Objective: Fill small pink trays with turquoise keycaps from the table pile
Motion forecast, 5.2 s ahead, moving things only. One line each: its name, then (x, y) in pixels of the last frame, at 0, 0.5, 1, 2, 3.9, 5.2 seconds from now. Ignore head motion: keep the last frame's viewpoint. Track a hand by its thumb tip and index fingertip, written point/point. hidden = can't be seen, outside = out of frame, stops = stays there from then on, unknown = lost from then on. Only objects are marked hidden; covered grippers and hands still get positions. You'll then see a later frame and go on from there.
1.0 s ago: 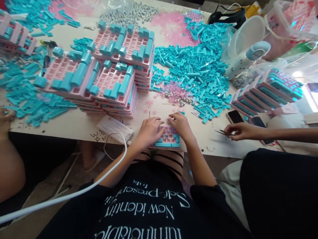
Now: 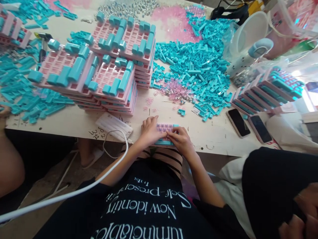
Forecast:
small pink keyboard tray with turquoise keycaps: (165, 135) (165, 134) (166, 135) (169, 140) (161, 130) (161, 130)
left hand: (166, 133)/(158, 116) (167, 133)/(160, 123) (163, 137)/(161, 124) (172, 148)/(165, 134) (158, 111)/(160, 108) (162, 122)/(162, 126)
right hand: (169, 135)/(165, 132) (168, 136)/(164, 132) (178, 132)/(179, 126) (169, 142)/(177, 132) unknown

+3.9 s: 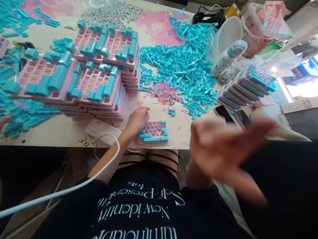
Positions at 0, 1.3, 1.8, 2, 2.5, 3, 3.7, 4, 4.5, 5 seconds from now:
left hand: (147, 113)/(150, 110) (151, 124)/(152, 127) (152, 126)/(152, 134) (153, 127)/(151, 134) (144, 126)/(146, 119) (144, 122)/(142, 129) (159, 125)/(161, 130) (156, 129)/(158, 124) (159, 140)/(160, 130) (158, 140)/(160, 129)

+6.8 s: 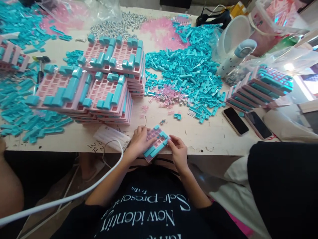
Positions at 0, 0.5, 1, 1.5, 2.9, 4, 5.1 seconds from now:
small pink keyboard tray with turquoise keycaps: (155, 143) (159, 143) (158, 146) (158, 148) (158, 147) (157, 149) (168, 140)
left hand: (156, 138)/(150, 130) (156, 142)/(150, 133) (159, 146)/(153, 139) (157, 148)/(153, 140) (156, 146)/(151, 139) (158, 142)/(153, 132) (161, 149)/(160, 139)
right hand: (169, 141)/(170, 136) (175, 134)/(176, 131) (171, 136)/(168, 134) (162, 148)/(163, 139) (158, 145)/(162, 138) (161, 142)/(166, 140) (161, 120)/(159, 118)

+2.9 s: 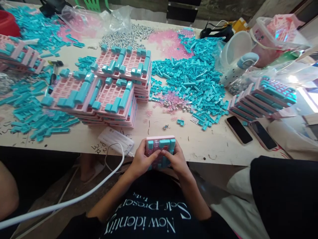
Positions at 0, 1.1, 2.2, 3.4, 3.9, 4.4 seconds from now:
small pink keyboard tray with turquoise keycaps: (160, 152) (159, 154) (170, 145) (173, 147) (173, 147) (168, 143)
left hand: (159, 151)/(154, 143) (161, 147)/(156, 136) (164, 154)/(163, 144) (176, 144)/(175, 142) (179, 150)/(177, 150) (165, 155)/(165, 145)
right hand: (161, 150)/(165, 143) (164, 147)/(169, 145) (164, 125)/(163, 123) (177, 144)/(174, 138) (180, 149)/(178, 147) (172, 149)/(170, 149)

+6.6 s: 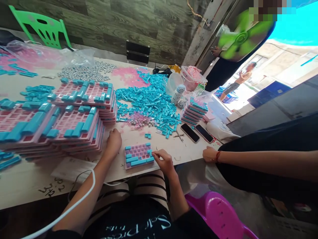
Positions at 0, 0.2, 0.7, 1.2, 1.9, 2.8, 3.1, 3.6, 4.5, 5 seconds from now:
left hand: (119, 132)/(118, 133) (135, 135)/(133, 141) (141, 147)/(143, 156) (142, 151)/(145, 156) (136, 161)/(133, 158) (136, 165)/(139, 156) (136, 165)/(139, 161) (136, 164)/(139, 159) (138, 163)/(139, 164) (138, 166)/(139, 157)
right hand: (154, 155)/(151, 154) (152, 154)/(149, 151) (141, 157)/(140, 152) (144, 157)/(142, 152) (147, 156)/(145, 153) (140, 160)/(141, 162) (141, 164)/(142, 163) (143, 163)/(141, 161) (143, 163)/(145, 165) (142, 155)/(142, 151)

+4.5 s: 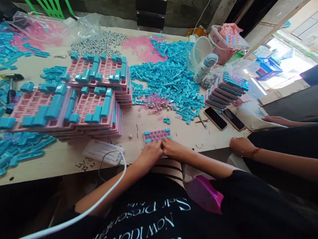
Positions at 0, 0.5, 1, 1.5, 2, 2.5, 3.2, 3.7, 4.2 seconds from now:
small silver keycap piece: (131, 136) (131, 136) (131, 136) (131, 136) (142, 138) (157, 141) hidden hidden hidden
left hand: (158, 149)/(158, 149) (158, 151)/(159, 143) (154, 153)/(149, 137) (153, 150)/(148, 136) (133, 136)/(133, 136) (159, 143)/(158, 141) (148, 139)/(149, 136) (150, 139)/(152, 138) (157, 141)/(161, 147)
right hand: (163, 150)/(165, 151) (162, 142)/(161, 137) (160, 144)/(161, 136) (161, 143)/(161, 137) (153, 139)/(155, 138) (161, 142)/(159, 141) (159, 144)/(157, 145) (160, 142)/(157, 141) (160, 145)/(157, 143)

